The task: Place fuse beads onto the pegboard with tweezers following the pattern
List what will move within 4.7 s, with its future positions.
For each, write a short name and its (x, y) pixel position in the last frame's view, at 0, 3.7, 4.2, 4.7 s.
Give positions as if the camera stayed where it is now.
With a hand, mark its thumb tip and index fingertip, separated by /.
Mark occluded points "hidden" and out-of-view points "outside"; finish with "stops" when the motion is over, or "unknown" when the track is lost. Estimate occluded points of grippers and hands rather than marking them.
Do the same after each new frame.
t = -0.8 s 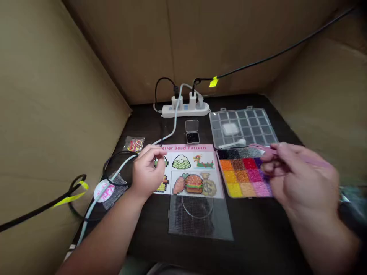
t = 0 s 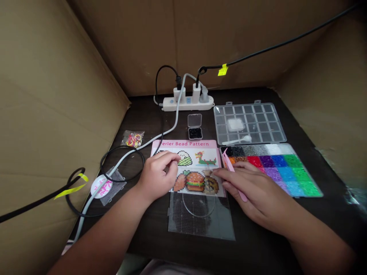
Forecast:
pink tweezers: (234, 174) (306, 161) (307, 161) (304, 155)
left hand: (175, 163)/(182, 162) (148, 145)/(135, 160) (156, 145)/(135, 161) (148, 146)/(135, 162)
right hand: (227, 184)/(213, 174) (300, 152)/(285, 145) (290, 151)/(289, 143) (292, 147)/(288, 139)

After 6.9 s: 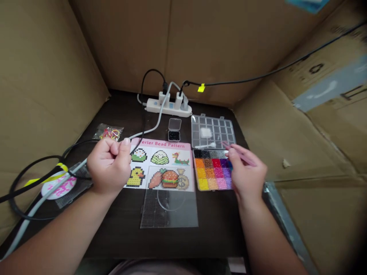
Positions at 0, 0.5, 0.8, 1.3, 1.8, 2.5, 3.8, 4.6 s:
pink tweezers: (240, 155) (259, 159) (280, 169) (263, 175) (253, 168) (229, 157) (251, 159) (252, 160)
right hand: (230, 149)/(231, 145) (247, 151)/(244, 147) (266, 161)/(265, 156) (252, 165)/(253, 163) (242, 161)/(240, 156) (220, 152)/(218, 149) (242, 152)/(239, 148) (241, 153)/(240, 149)

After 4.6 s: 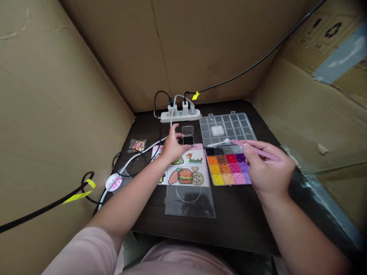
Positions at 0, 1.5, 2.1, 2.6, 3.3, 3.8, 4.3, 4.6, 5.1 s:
pink tweezers: (257, 150) hidden hidden (233, 147) (211, 154) (216, 153) (216, 151) (213, 153) (210, 156)
small clear box of black beads: (188, 139) (194, 150) (194, 151) (194, 151) (194, 151) (194, 151) (194, 151) (195, 153) (196, 155)
left hand: (190, 146)/(178, 125) (195, 158)/(187, 135) (191, 156)/(184, 133) (175, 150)/(173, 150) (178, 151)/(176, 149) (189, 146)/(187, 138) (190, 148)/(188, 140) (190, 151)/(188, 141) (190, 152)/(190, 142)

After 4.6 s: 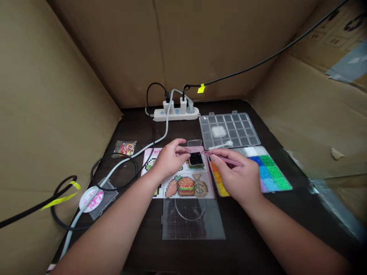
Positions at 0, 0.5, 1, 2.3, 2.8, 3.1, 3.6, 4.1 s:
pink tweezers: (222, 159) (217, 162) (217, 165) (218, 163) (219, 164) (219, 165) (224, 163) (226, 162)
left hand: (191, 155)/(188, 143) (191, 156)/(189, 144) (191, 158)/(190, 145) (191, 159)/(190, 146) (190, 158)/(190, 146) (191, 158)/(190, 146) (190, 156)/(188, 145) (169, 145)/(164, 150)
right hand: (213, 156)/(210, 153) (206, 160)/(205, 159) (206, 162)/(204, 162) (207, 160)/(206, 161) (208, 161)/(207, 163) (208, 162)/(207, 163) (211, 159)/(211, 160) (212, 159)/(214, 158)

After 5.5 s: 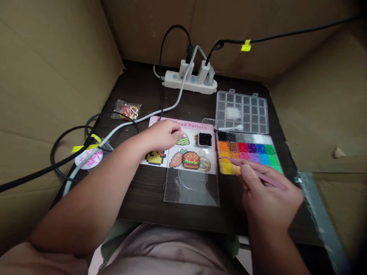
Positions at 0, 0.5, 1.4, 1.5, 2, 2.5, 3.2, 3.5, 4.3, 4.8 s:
pink tweezers: (257, 173) (241, 170) (234, 169) (233, 170) (233, 169) (231, 169) (235, 167) (235, 168) (232, 167) (231, 165)
right hand: (242, 165)/(242, 161) (229, 165)/(230, 161) (223, 165)/(223, 160) (223, 164)/(222, 159) (223, 163)/(222, 158) (222, 162)/(220, 159) (223, 161)/(222, 157) (223, 161)/(223, 156) (222, 160)/(220, 156) (222, 159)/(219, 156)

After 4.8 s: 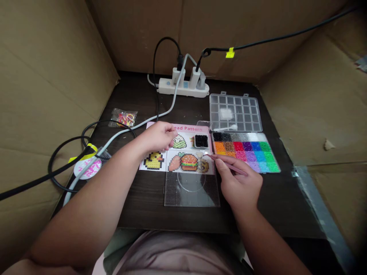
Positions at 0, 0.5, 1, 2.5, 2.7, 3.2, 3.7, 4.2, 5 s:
pink tweezers: (228, 164) (230, 164) (232, 143) (224, 147) (226, 146) (230, 153) (230, 156) (223, 159) (223, 160)
right hand: (219, 159)/(215, 157) (219, 160)/(218, 156) (222, 139)/(220, 136) (215, 143)/(214, 140) (217, 142)/(216, 140) (218, 150)/(216, 151) (218, 153)/(215, 154) (211, 158)/(208, 159) (211, 159)/(207, 160)

